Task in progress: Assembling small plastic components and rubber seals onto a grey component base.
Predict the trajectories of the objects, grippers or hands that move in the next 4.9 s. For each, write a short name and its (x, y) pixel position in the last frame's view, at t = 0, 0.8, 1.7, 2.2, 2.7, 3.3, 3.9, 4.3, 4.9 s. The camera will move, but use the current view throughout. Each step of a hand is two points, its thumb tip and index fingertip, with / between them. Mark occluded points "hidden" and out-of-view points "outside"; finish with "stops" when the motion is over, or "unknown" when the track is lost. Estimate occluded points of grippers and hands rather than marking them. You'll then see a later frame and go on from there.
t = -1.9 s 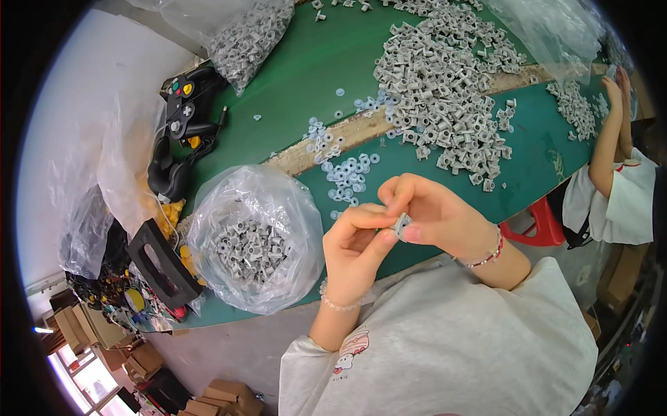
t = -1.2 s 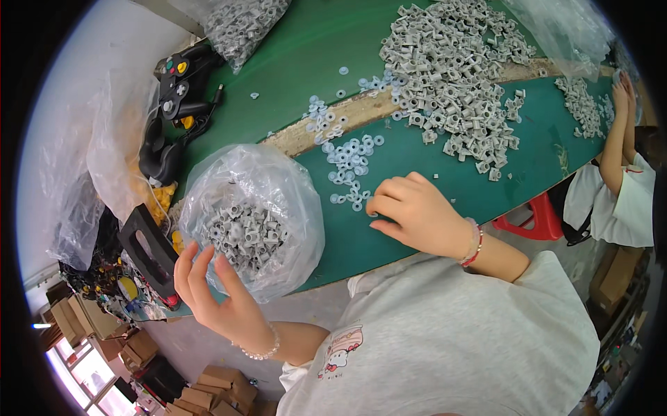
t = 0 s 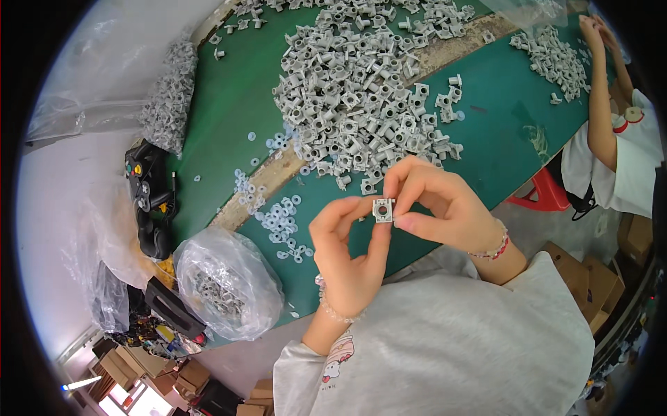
grey plastic component base: (384, 210) (347, 255) (328, 265) (206, 336) hidden hidden hidden hidden hidden
grey plastic component base: hidden hidden hidden hidden hidden (366, 189) (393, 208) (378, 243) (316, 279)
pale blue rubber seal: hidden hidden hidden hidden (327, 257) (436, 187) hidden hidden hidden
left hand: (384, 224)/(355, 201) (346, 255)/(326, 244) (331, 266)/(316, 263) (210, 334)/(194, 332) (280, 282)/(274, 272) (363, 202)/(358, 185) (389, 218)/(383, 198) (370, 246)/(366, 231) (317, 288)/(307, 272)
right hand: (401, 227)/(399, 219) (351, 269)/(337, 236) (324, 273)/(312, 253) (329, 255)/(322, 247) (340, 251)/(335, 246) (439, 187)/(433, 171) (404, 209)/(402, 194) (379, 249)/(368, 224) (319, 289)/(309, 268)

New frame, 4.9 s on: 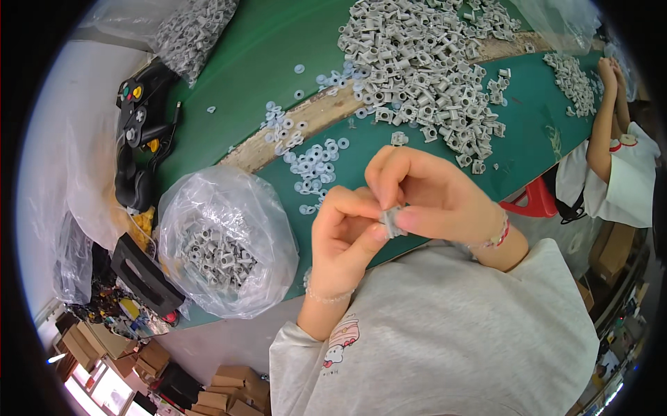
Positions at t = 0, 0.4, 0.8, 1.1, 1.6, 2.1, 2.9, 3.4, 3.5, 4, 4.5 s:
grey plastic component base: hidden hidden hidden hidden hidden hidden (462, 135) (442, 148) (435, 148) (441, 152) (424, 152)
left hand: (388, 234)/(376, 215) (229, 254)/(217, 249) (222, 241)/(206, 241) (320, 196)/(299, 180) (474, 169)/(483, 154) (470, 161)/(480, 150) (450, 148)/(443, 136) (419, 164)/(420, 158) (414, 165)/(415, 157) (416, 166)/(419, 159) (411, 163)/(411, 157)
right hand: (400, 232)/(390, 206) (377, 215)/(367, 186) (332, 207)/(324, 190) (332, 199)/(326, 188) (530, 122)/(533, 114) (525, 118)/(528, 111) (469, 171)/(478, 156) (451, 160)/(460, 129) (450, 156)/(447, 128) (448, 170)/(445, 146) (434, 161)/(430, 144)

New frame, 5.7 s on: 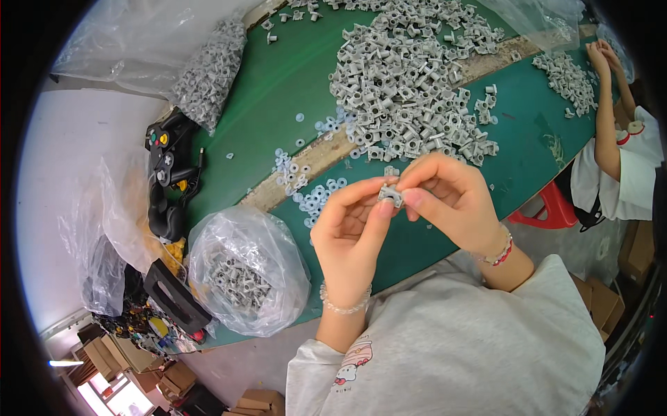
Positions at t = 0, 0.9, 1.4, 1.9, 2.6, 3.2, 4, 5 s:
grey plastic component base: (391, 196) (208, 296) hidden hidden hidden hidden hidden hidden
grey plastic component base: (391, 172) (391, 172) (391, 172) (391, 172) (399, 178) (400, 219) (382, 234) (376, 225)
pale blue rubber seal: hidden hidden hidden (366, 211) (450, 175) hidden hidden hidden
left hand: (387, 207)/(377, 182) (211, 299)/(203, 291) (236, 281)/(227, 271) (305, 246)/(299, 234) (393, 193)/(391, 176) (401, 224)/(388, 211) (379, 241)/(365, 233) (378, 241)/(363, 226)
right hand: (408, 198)/(400, 190) outside (346, 224)/(336, 216) (380, 216)/(373, 210) (455, 180)/(456, 168) (417, 218)/(416, 209) (385, 234)/(372, 218) (386, 232)/(379, 219)

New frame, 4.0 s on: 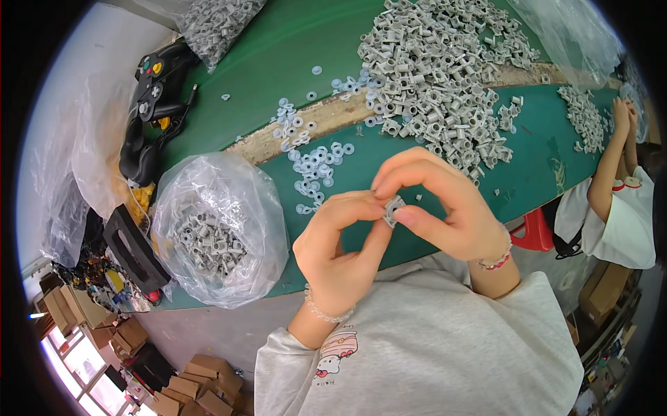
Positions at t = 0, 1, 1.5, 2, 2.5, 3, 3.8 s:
grey plastic component base: (394, 211) (389, 200) (394, 194) (392, 202) hidden hidden hidden
left hand: (383, 219)/(374, 206) (385, 219)/(374, 198) (385, 209)/(375, 192) (383, 213)/(373, 197) (224, 245)/(211, 229) (381, 273)/(386, 245) (378, 269)/(390, 236)
right hand: (399, 212)/(390, 190) (398, 210)/(394, 194) (406, 201)/(399, 185) (407, 208)/(398, 195) (476, 194)/(485, 188) (489, 183)/(490, 204) (494, 177)/(493, 197)

